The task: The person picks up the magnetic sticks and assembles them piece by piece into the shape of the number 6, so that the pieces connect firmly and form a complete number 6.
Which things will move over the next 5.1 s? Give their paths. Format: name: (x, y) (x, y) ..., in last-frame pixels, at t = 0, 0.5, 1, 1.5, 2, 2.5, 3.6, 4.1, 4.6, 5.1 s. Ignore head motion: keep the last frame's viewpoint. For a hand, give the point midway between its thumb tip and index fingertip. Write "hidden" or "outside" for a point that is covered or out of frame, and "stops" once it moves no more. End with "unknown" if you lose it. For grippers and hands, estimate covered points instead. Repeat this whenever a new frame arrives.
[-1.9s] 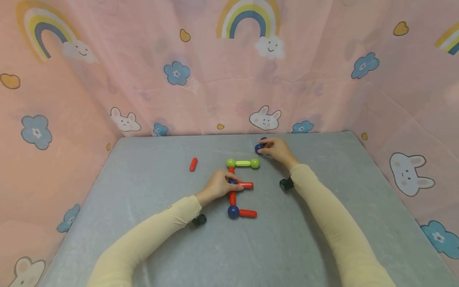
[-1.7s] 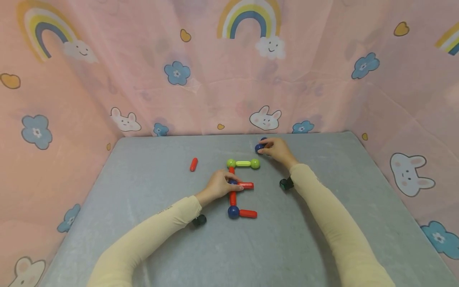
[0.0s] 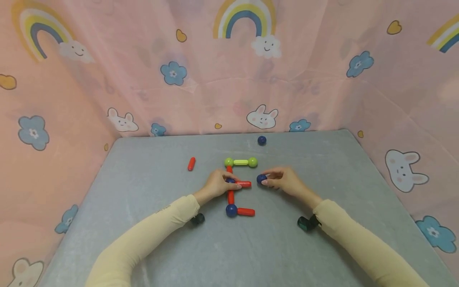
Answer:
left hand: (247, 184) (247, 184) (247, 184) (247, 184) (247, 184) (246, 183) (237, 208) stops
right hand: (268, 178) (265, 181) (263, 182) (263, 182) (263, 182) (263, 183) (262, 180) (235, 159) (206, 156) (201, 161)

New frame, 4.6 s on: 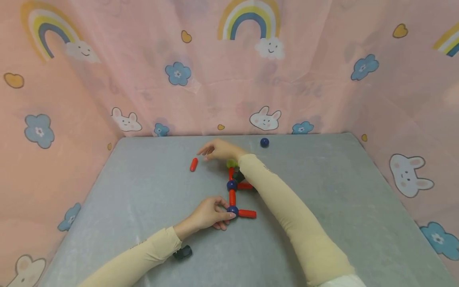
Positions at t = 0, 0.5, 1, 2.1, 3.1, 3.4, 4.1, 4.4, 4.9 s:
red magnetic stick: (194, 164) (194, 165) (195, 165) (195, 165) (233, 163) (260, 171) (275, 187) (276, 190) (275, 192)
left hand: (239, 213) (239, 212) (239, 212) (239, 212) (240, 213) (240, 213) (242, 189) (259, 183) (267, 184)
right hand: (208, 156) (203, 162) (206, 163) (205, 164) (241, 164) (268, 173) (282, 190) (281, 191) (279, 194)

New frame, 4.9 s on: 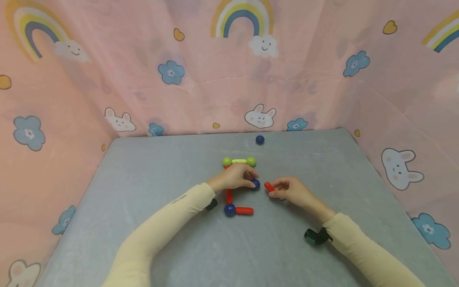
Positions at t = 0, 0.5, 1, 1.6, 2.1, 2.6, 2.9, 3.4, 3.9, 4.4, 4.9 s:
red magnetic stick: (270, 189) (266, 195) (259, 197) stops
left hand: (263, 181) (262, 182) (262, 182) (262, 182) (262, 182) (262, 182) (261, 175) (254, 208) stops
right hand: (275, 191) (271, 195) (265, 197) stops

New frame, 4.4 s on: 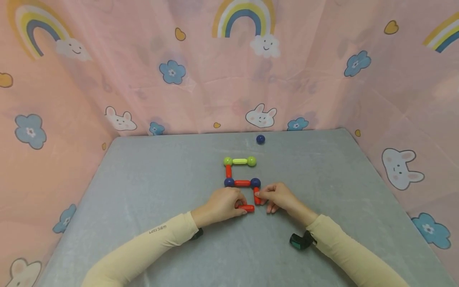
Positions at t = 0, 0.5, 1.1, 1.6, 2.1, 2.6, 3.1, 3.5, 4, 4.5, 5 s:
blue magnetic ball: (260, 140) (260, 140) (260, 140) (261, 140) (263, 140) (272, 167) (266, 204) (260, 209) stops
left hand: (252, 209) (252, 209) (252, 209) (252, 209) (252, 209) (252, 208) (252, 208) (252, 208) (252, 205) (263, 191) (264, 193)
right hand: (263, 196) (263, 195) (275, 157) (267, 135) (268, 138) (277, 166) (270, 201) (265, 207) stops

